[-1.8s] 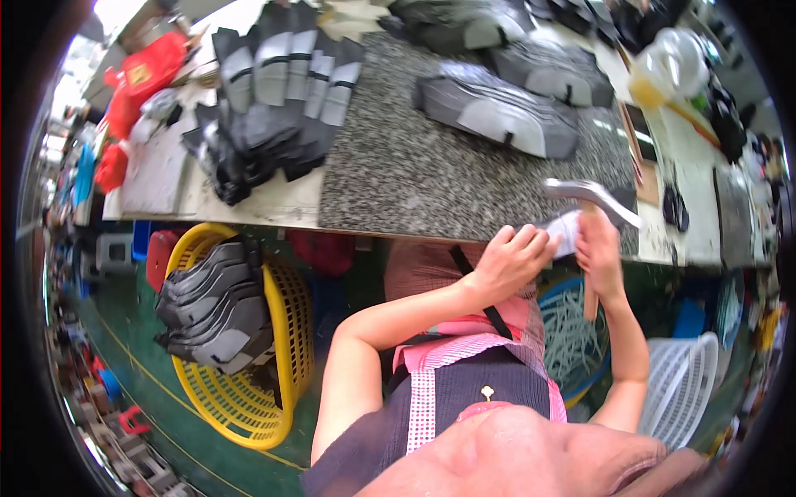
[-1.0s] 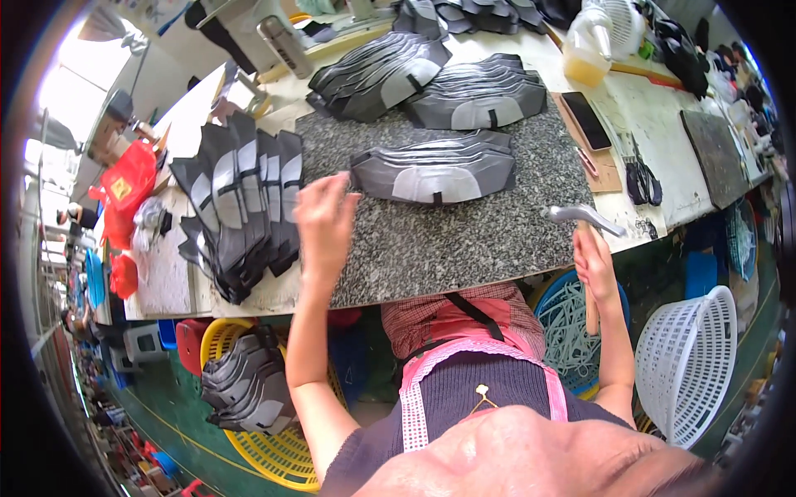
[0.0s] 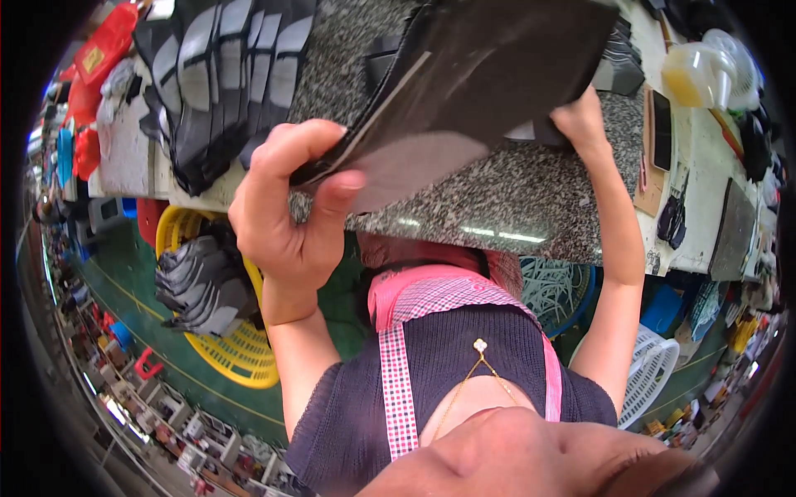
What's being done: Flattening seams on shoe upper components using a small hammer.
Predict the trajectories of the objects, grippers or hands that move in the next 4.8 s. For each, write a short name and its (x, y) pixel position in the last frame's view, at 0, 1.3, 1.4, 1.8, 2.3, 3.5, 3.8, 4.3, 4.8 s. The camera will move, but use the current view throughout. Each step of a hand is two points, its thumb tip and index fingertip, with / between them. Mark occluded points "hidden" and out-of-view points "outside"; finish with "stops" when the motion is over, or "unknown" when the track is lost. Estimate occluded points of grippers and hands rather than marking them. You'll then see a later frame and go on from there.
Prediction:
small hammer with wooden handle: hidden (603, 221) (601, 221) (610, 202) (618, 185) (599, 227) (582, 246) (577, 230) (593, 212)
black and grey shoe upper piece: (454, 106) (459, 155) (459, 155) (459, 155) (459, 155) (472, 204) (476, 206) (479, 220) (481, 225)
left hand: (400, 163)/(376, 132) (358, 311)/(372, 275) (348, 281)/(375, 266) (407, 219)/(391, 193) (368, 234)/(359, 227) (520, 211)/(520, 188) (512, 208)/(531, 175) (535, 187)/(538, 180) (520, 198)/(535, 187)
right hand: (520, 93)/(551, 77) (624, 186)/(618, 189) (622, 185)/(617, 186) (618, 183)/(614, 184) (618, 176)/(612, 175) (613, 211)/(599, 198) (581, 243)/(565, 241) (574, 231)/(565, 221) (591, 214)/(583, 208)

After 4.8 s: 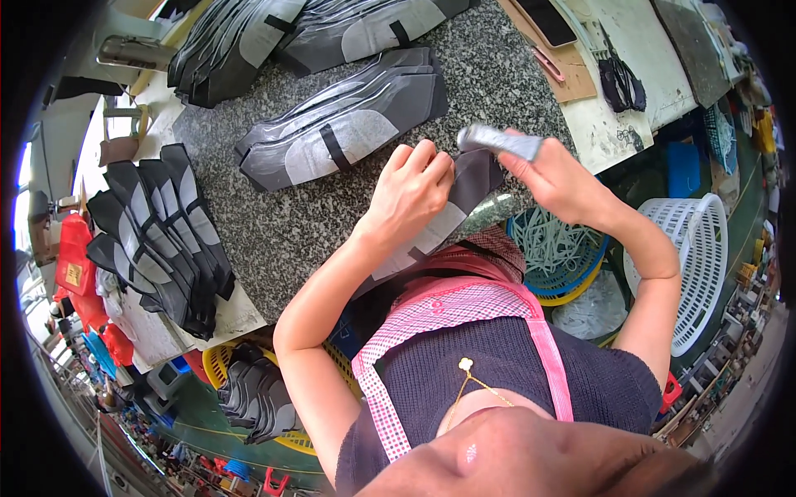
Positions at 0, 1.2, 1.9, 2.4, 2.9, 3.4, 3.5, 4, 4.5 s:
small hammer with wooden handle: (510, 152) (497, 179) (492, 186) (489, 198) (489, 220) (513, 169) (512, 157) (497, 188) (478, 196)
black and grey shoe upper piece: (420, 232) (405, 240) (414, 246) (413, 253) (422, 252) (455, 205) (456, 205) (457, 208) (456, 212)
left hand: (439, 185)/(447, 166) (444, 203)/(445, 188) (430, 215)/(430, 204) (426, 231)/(430, 220) (415, 243)/(420, 228) (443, 188)/(442, 176) (440, 197)/(438, 185) (436, 204)/(434, 192) (415, 228)/(413, 217)
right hand: (504, 157)/(499, 154) (504, 189)/(495, 174) (496, 200)/(492, 187) (486, 211)/(482, 198) (483, 234)/(474, 218) (506, 174)/(507, 169) (508, 168)/(508, 162) (497, 195)/(485, 179) (480, 211)/(474, 196)

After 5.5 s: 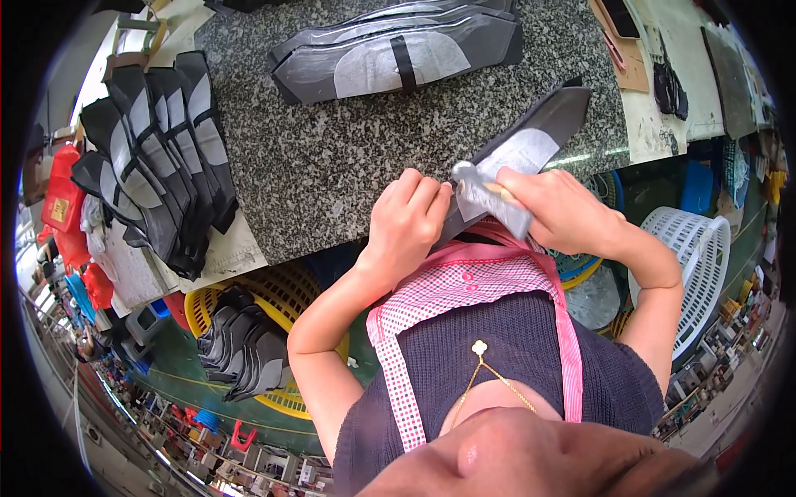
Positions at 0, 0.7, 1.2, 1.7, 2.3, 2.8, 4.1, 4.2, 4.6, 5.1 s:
small hammer with wooden handle: (500, 196) (525, 181) (526, 160) (525, 175) (499, 186) (510, 176) (474, 7) (471, 5) (476, 4) (583, 113)
black and grey shoe upper piece: (510, 162) (546, 140) (534, 141) (533, 140) (531, 143) (533, 133) (124, 184) stops
black and grey shoe upper piece: (400, 63) (400, 63) (400, 63) (400, 63) (400, 63) (400, 63) (386, 65) (386, 65) (256, 136) (434, 189)
left hand: (440, 210)/(447, 189) (460, 173)/(470, 158) (450, 181)/(454, 165) (447, 186)/(440, 178) (446, 202)/(443, 184) (483, 217)/(479, 193) (450, 53)/(429, 35) (450, 52)/(430, 39) (263, 174)/(216, 172) (483, 167)/(491, 141)
right hand: (512, 200)/(515, 187) (539, 180)/(539, 171) (528, 186)/(520, 166) (518, 189)/(512, 170) (510, 198)/(501, 175) (505, 194)/(495, 171) (471, 17)/(471, 25) (468, 14)/(469, 21) (473, 7)/(483, 24) (573, 121)/(547, 100)

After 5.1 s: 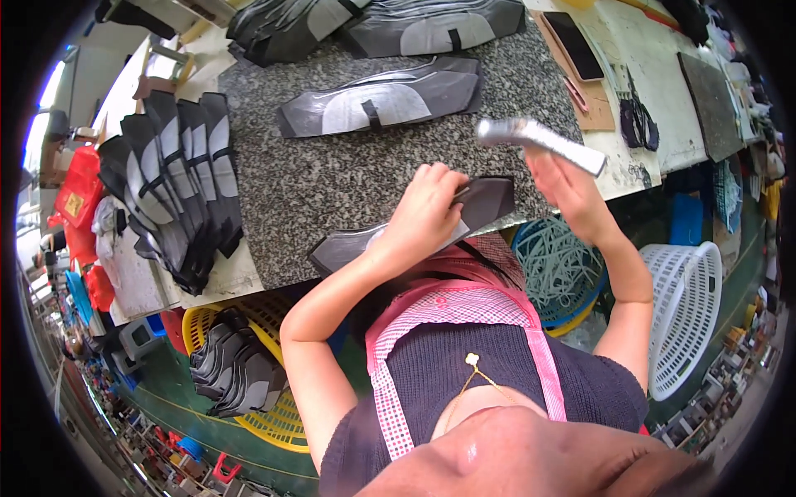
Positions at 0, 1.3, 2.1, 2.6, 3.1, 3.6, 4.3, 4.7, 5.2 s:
small hammer with wooden handle: (545, 155) (531, 201) (520, 202) (494, 226) (521, 193) (537, 172) (521, 180) (528, 182) (487, 222)
black and grey shoe upper piece: (417, 230) (422, 236) (416, 243) (422, 251) (425, 244) (470, 209) (465, 215) (467, 214) (472, 220)
left hand: (459, 211)/(467, 187) (459, 208)/(465, 198) (451, 216)/(456, 208) (439, 226)/(440, 219) (441, 221)/(446, 213) (466, 196)/(468, 184) (452, 207)/(452, 197) (446, 215)/(454, 204) (440, 227)/(441, 215)
right hand: (533, 163)/(514, 148) (520, 210)/(524, 205) (513, 216)/(514, 205) (506, 234)/(501, 219) (521, 207)/(519, 197) (533, 176)/(530, 171) (518, 190)/(518, 183) (515, 198)/(512, 186) (494, 229)/(489, 214)

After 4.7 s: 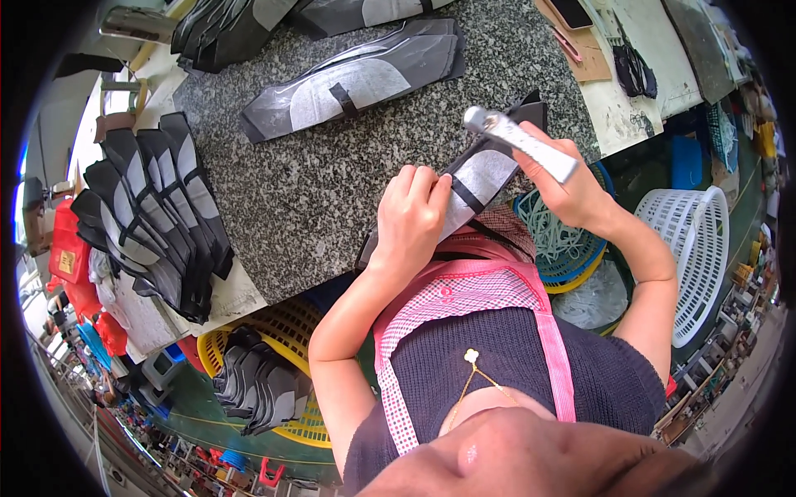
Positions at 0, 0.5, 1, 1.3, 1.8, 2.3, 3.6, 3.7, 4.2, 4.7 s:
small hammer with wooden handle: (525, 148) (486, 195) (477, 193) (461, 226) (493, 178) (514, 151) (479, 199) (475, 195) (470, 205) (517, 153)
black and grey shoe upper piece: (463, 190) (468, 195) (461, 202) (460, 200) (469, 188) (498, 166) (498, 155) (496, 155) (500, 155) (476, 184)
left hand: (440, 194)/(447, 181) (435, 208)/(434, 195) (415, 230)/(417, 208) (412, 232)/(412, 222) (418, 231)/(424, 214) (438, 201)/(442, 182) (424, 211)/(419, 203) (422, 216)/(419, 204) (437, 230)/(435, 211) (450, 228)/(462, 191)
right hand: (512, 167)/(507, 153) (494, 202)/(486, 187) (486, 209)/(483, 195) (480, 229)/(474, 212) (497, 195)/(483, 181) (515, 168)/(509, 151) (485, 213)/(472, 188) (481, 212)/(470, 187) (478, 212)/(474, 196) (516, 157)/(500, 163)

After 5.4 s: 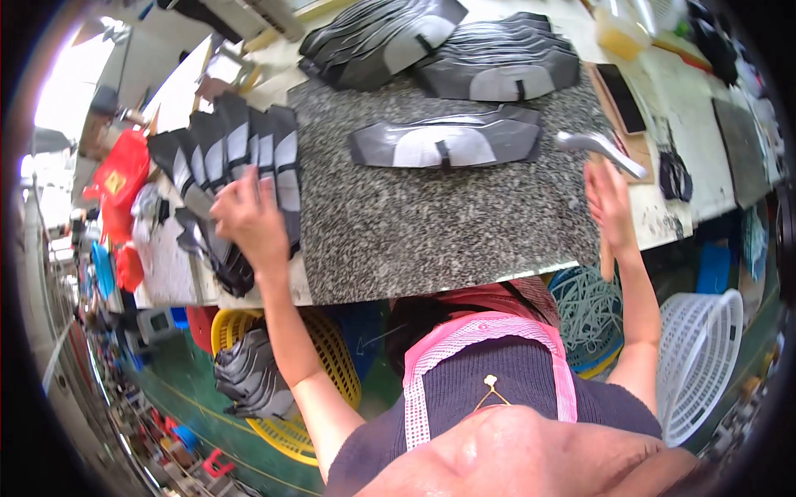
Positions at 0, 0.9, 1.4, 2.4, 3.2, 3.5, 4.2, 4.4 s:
small hammer with wooden handle: (602, 189) (508, 119) (505, 120) (567, 250) (557, 242) (561, 237) (550, 245) (566, 231)
black and grey shoe upper piece: (444, 145) (432, 167) (193, 212) (463, 266) (464, 265) (462, 266) stops
left hand: (273, 184)/(262, 171) (488, 155)/(475, 145) (193, 211)/(181, 202) (514, 229)/(516, 217) (511, 227)/(515, 222) (510, 227)/(512, 222) (502, 245)/(504, 237) (503, 248)/(504, 241)
right hand: (596, 164)/(582, 175) (506, 122)/(508, 131) (508, 124)/(510, 130) (563, 255)/(566, 252) (560, 243)/(560, 236) (564, 246)/(563, 236) (552, 248)/(554, 238) (559, 240)/(560, 233)

